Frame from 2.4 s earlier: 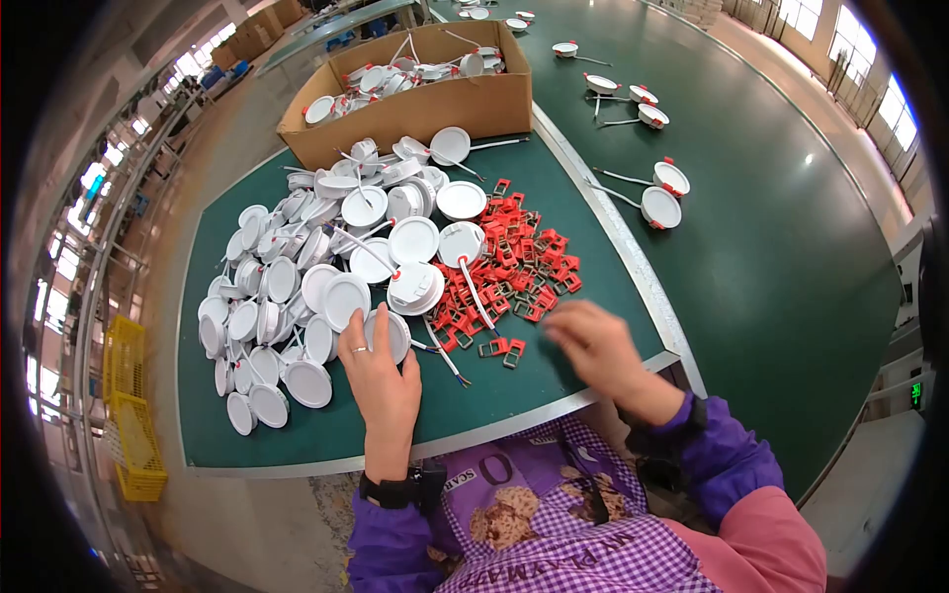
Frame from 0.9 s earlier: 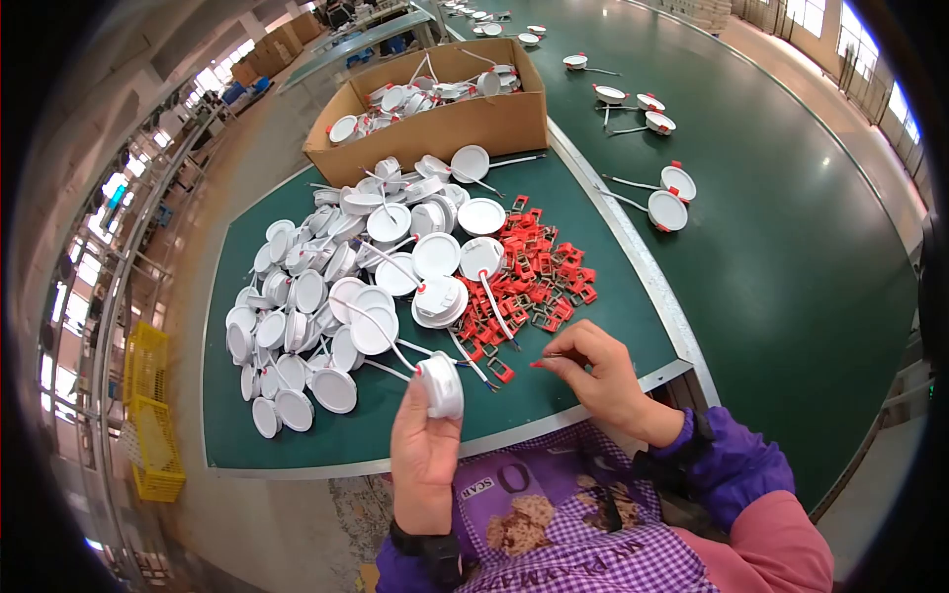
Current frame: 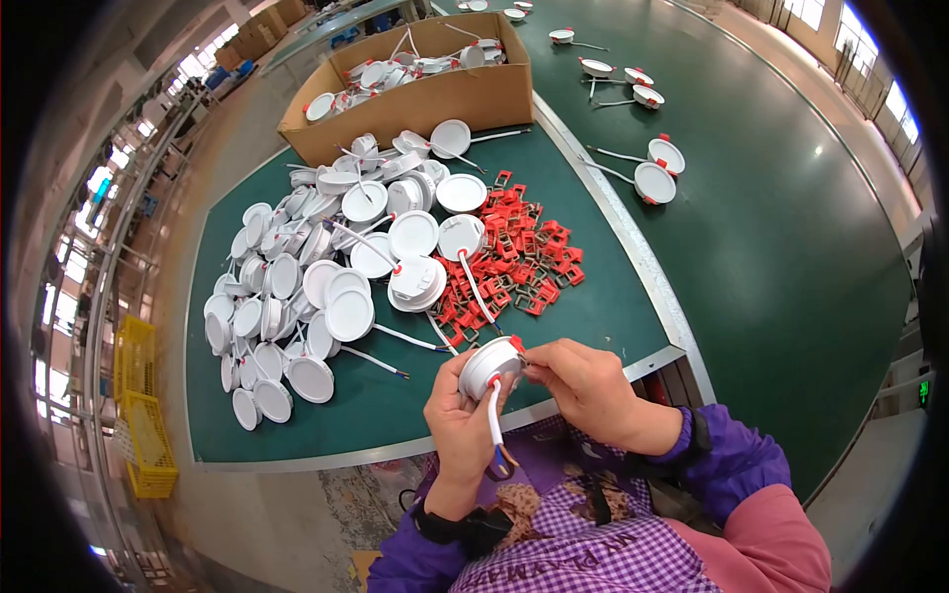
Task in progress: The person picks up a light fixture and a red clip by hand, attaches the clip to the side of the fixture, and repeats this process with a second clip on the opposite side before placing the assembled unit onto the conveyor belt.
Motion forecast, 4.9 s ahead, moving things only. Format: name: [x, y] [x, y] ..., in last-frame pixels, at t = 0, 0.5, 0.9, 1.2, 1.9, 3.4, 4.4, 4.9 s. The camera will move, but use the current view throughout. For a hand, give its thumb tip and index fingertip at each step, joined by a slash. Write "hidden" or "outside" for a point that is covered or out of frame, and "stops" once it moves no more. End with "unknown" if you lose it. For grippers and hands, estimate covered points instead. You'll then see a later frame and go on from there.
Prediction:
white round light fixture: [491, 369] [480, 395] [453, 412] [422, 420] [406, 404] [433, 391] [624, 203] [689, 166]
red spring clip: [517, 347] [506, 372] [494, 388] [466, 393] [486, 401] hidden hidden hidden
red spring clip: [480, 354] [480, 354] [480, 354] [469, 352] [492, 335] [476, 361] [666, 189] hidden
left hand: [511, 376]/[484, 350] [497, 407]/[475, 381] [487, 422]/[468, 398] [456, 432]/[436, 397] [449, 398]/[437, 367] [491, 389]/[479, 363] [420, 305]/[390, 280] [424, 276]/[405, 269]
right hand: [532, 372]/[532, 359] [518, 391]/[522, 362] [512, 407]/[502, 376] [479, 361]/[481, 345] [508, 329]/[501, 316] [509, 388]/[502, 377] [665, 211]/[669, 186] [534, 325]/[531, 313]

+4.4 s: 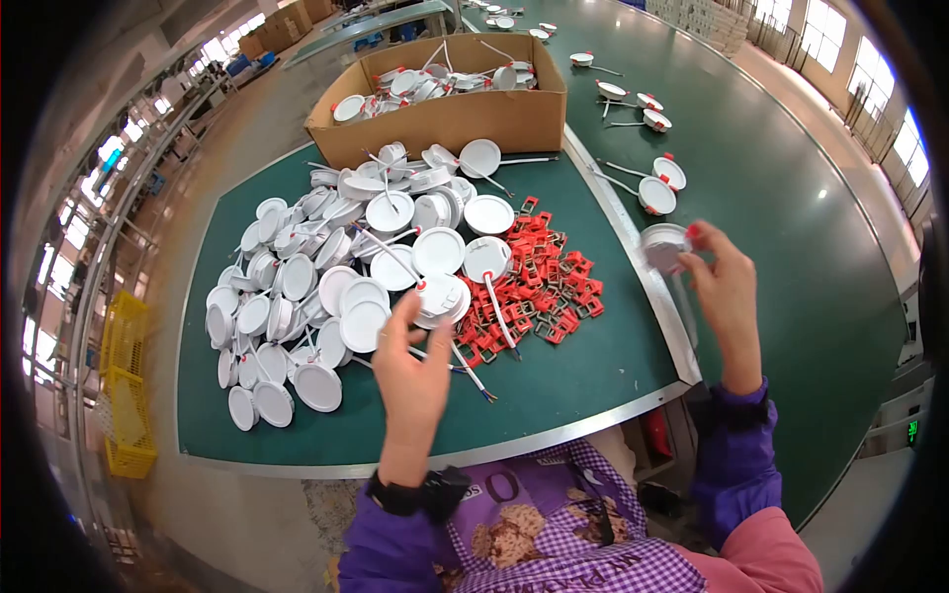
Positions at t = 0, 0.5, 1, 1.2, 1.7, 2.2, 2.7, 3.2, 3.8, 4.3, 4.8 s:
white round light fixture: [666, 248] [736, 225] stops
white round light fixture: [439, 295] [455, 305] [471, 376] [483, 392] [500, 397] [504, 396] [503, 398] [505, 401] [487, 429] [505, 424] [512, 413]
red spring clip: hidden [548, 338] [544, 360] [542, 370] [537, 399] [529, 373] [529, 373] [531, 370] [512, 409] hidden hidden
red spring clip: hidden hidden [561, 339] [561, 339] [561, 339] [561, 339] [561, 339] [561, 339] [561, 339] [559, 333] [537, 377]
left hand: [446, 324]/[416, 296] [449, 294]/[429, 286] [450, 365]/[443, 346] [474, 391]/[467, 366] [508, 401]/[487, 378] [513, 398]/[489, 376] [520, 406]/[493, 377] [517, 413]/[495, 379] [499, 439]/[480, 412] [504, 430]/[496, 401] [531, 419]/[516, 392]
right hand: [689, 253]/[694, 230] [553, 352]/[551, 340] [570, 363]/[576, 355] [580, 369]/[579, 360] [551, 389]/[549, 373] [551, 389]/[547, 372] [547, 400]/[543, 384] [546, 395]/[546, 370] [546, 396]/[537, 362] [571, 348]/[570, 340] [555, 386]/[555, 371]

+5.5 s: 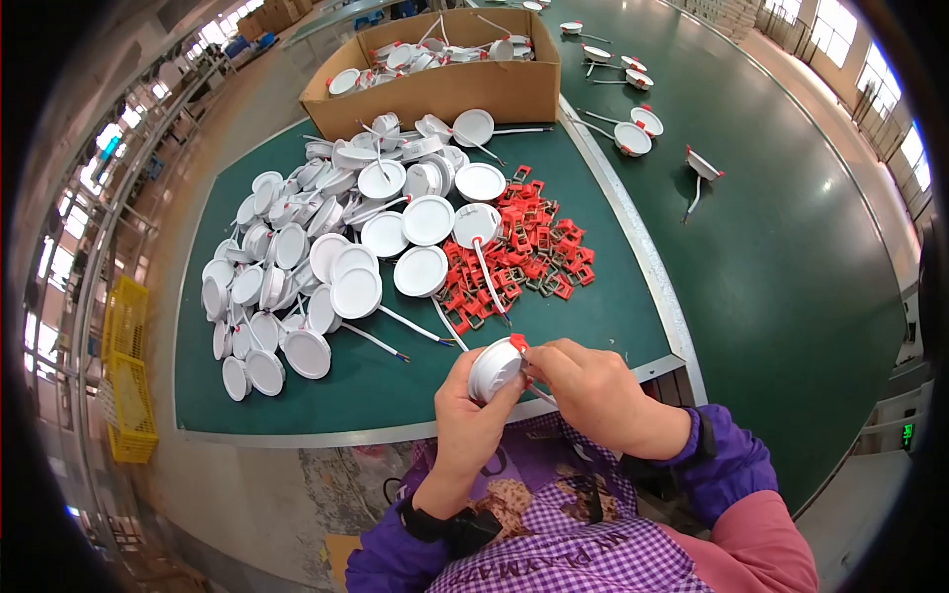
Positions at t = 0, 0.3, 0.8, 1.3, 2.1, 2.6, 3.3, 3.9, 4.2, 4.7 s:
white round light fixture: [491, 375] [490, 373] [495, 370] [489, 372] [630, 244] [706, 163] stops
white round light fixture: [421, 271] [421, 271] [421, 271] [421, 271] [421, 271] [429, 274] [493, 363] [445, 342] [425, 353] [463, 368]
red spring clip: hidden hidden hidden hidden hidden hidden [523, 331] [517, 318] [517, 318] [513, 309]
right hand: [551, 379]/[540, 363] [545, 381]/[535, 366] [539, 372]/[532, 360] [527, 365]/[531, 347] [680, 225]/[679, 205] [575, 316]/[578, 309] [545, 328]/[541, 327] [545, 323]/[547, 320] [544, 325]/[544, 316] [527, 325]/[532, 315]

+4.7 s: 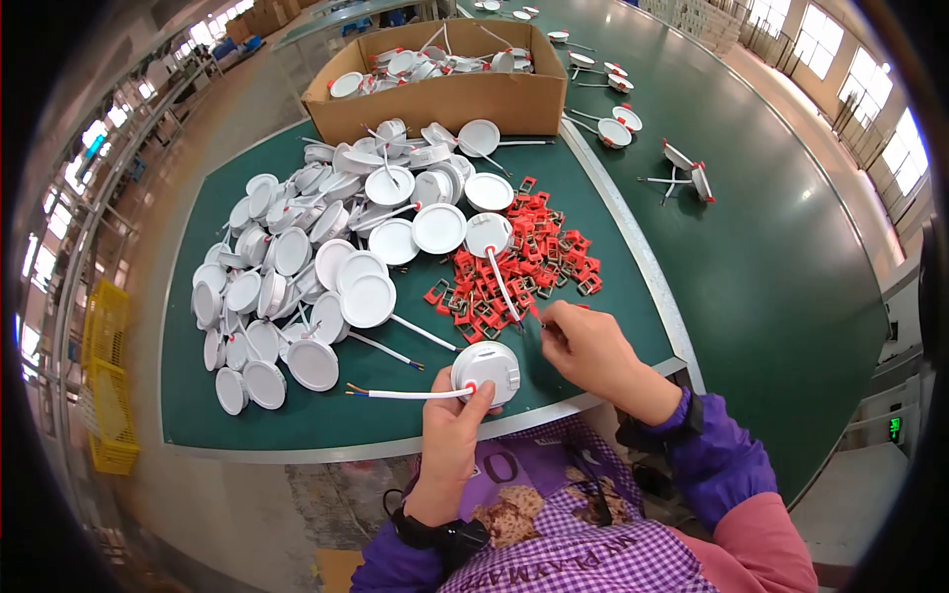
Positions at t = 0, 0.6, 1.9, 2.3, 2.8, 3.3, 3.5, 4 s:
white round light fixture: [486, 375] [499, 378] [493, 383] [467, 373] [485, 375] [510, 400] [509, 387] [518, 375]
red spring clip: [537, 316] [507, 353] [520, 357] [506, 365] [522, 372] hidden hidden hidden
red spring clip: hidden [582, 318] [582, 318] [582, 318] [592, 303] [603, 284] [540, 343] [529, 358]
left hand: [488, 383]/[479, 363] [509, 385]/[502, 369] [497, 395]/[486, 363] [463, 387]/[453, 356] [497, 395]/[478, 362] [522, 400]/[517, 375] [525, 383]/[516, 373] [540, 380]/[531, 364]
right hand: [546, 331]/[551, 322] [543, 388]/[523, 365] [519, 378]/[517, 342] [553, 361]/[553, 349] [593, 329]/[596, 325] [613, 293]/[618, 295] [563, 354]/[567, 340] [561, 387]/[541, 369]

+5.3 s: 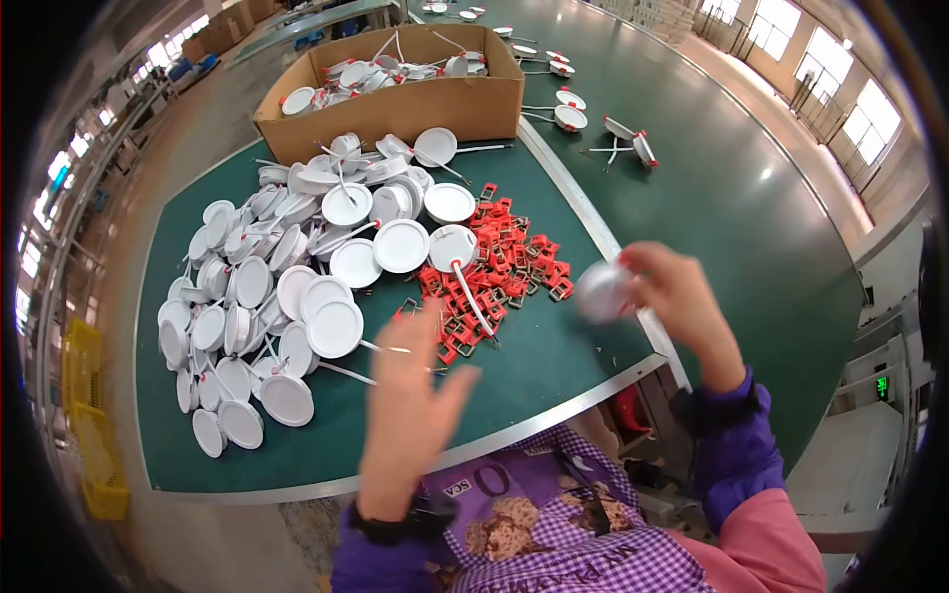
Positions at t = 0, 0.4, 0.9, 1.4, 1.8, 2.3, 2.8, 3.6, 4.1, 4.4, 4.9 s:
white round light fixture: [605, 292] [672, 195] stops
white round light fixture: [334, 328] [347, 313] [381, 334] [470, 384] [469, 387] [469, 387] [478, 389] [480, 404] [477, 406] [477, 398] [478, 388]
red spring clip: hidden hidden hidden [533, 351] [515, 355] [489, 361] [499, 365] [500, 373] [492, 412] [488, 435] hidden
red spring clip: hidden hidden hidden [550, 292] [550, 292] [550, 292] [550, 292] [550, 292] [550, 292] [557, 273] [503, 363]
small bunch of red spring clips: hidden [545, 258] [557, 312] stops
left hand: [461, 373]/[438, 307] [344, 349]/[352, 304] [391, 356]/[372, 325] [466, 395]/[463, 377] [464, 398]/[462, 378] [472, 399]/[465, 380] [488, 406]/[475, 382] [496, 415]/[479, 388] [477, 418]/[458, 385] [456, 401]/[451, 363] [486, 395]/[472, 369]
right hand: [628, 281]/[624, 260] [552, 285]/[545, 265] [563, 329]/[558, 304] [545, 352]/[538, 341] [544, 368]/[535, 358] [504, 375]/[506, 364] [516, 386]/[510, 372] [507, 397]/[504, 361] [551, 294]/[549, 273] [552, 285]/[547, 270] [514, 376]/[508, 359]

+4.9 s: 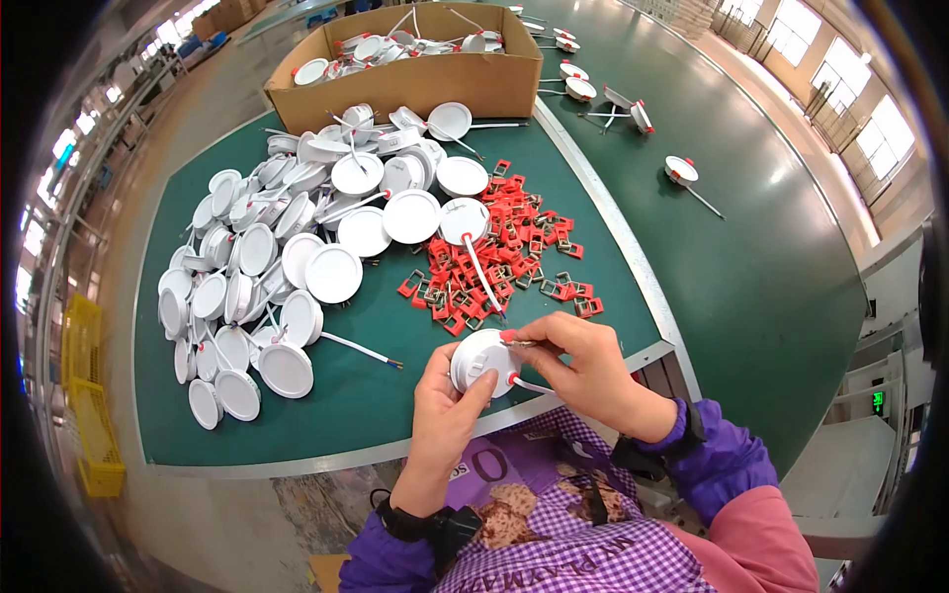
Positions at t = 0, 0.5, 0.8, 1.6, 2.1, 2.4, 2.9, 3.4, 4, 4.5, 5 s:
white round light fixture: [485, 363] [490, 352] [492, 350] [499, 357] [501, 359] [499, 360] [496, 354] [500, 356] [500, 368] [665, 213] [719, 195]
red spring clip: [512, 338] [521, 324] [527, 318] [520, 332] [523, 333] [525, 334] [518, 327] [521, 329] [520, 335] [675, 194] hidden
left hand: [493, 372]/[479, 344] [503, 364]/[492, 339] [504, 361]/[491, 336] [513, 369]/[494, 342] [516, 368]/[502, 340] [514, 374]/[499, 348] [509, 365]/[492, 340] [518, 368]/[500, 344] [512, 383]/[504, 355] [469, 356]/[465, 304] [406, 242]/[417, 192]
right hand: [523, 352]/[518, 334] [534, 357]/[530, 338] [544, 348]/[542, 331] [539, 355]/[535, 343] [539, 358]/[536, 345] [537, 362]/[539, 353] [546, 343]/[543, 327] [535, 358]/[531, 341] [532, 360]/[524, 321] [674, 212]/[676, 192] [549, 307]/[549, 301]

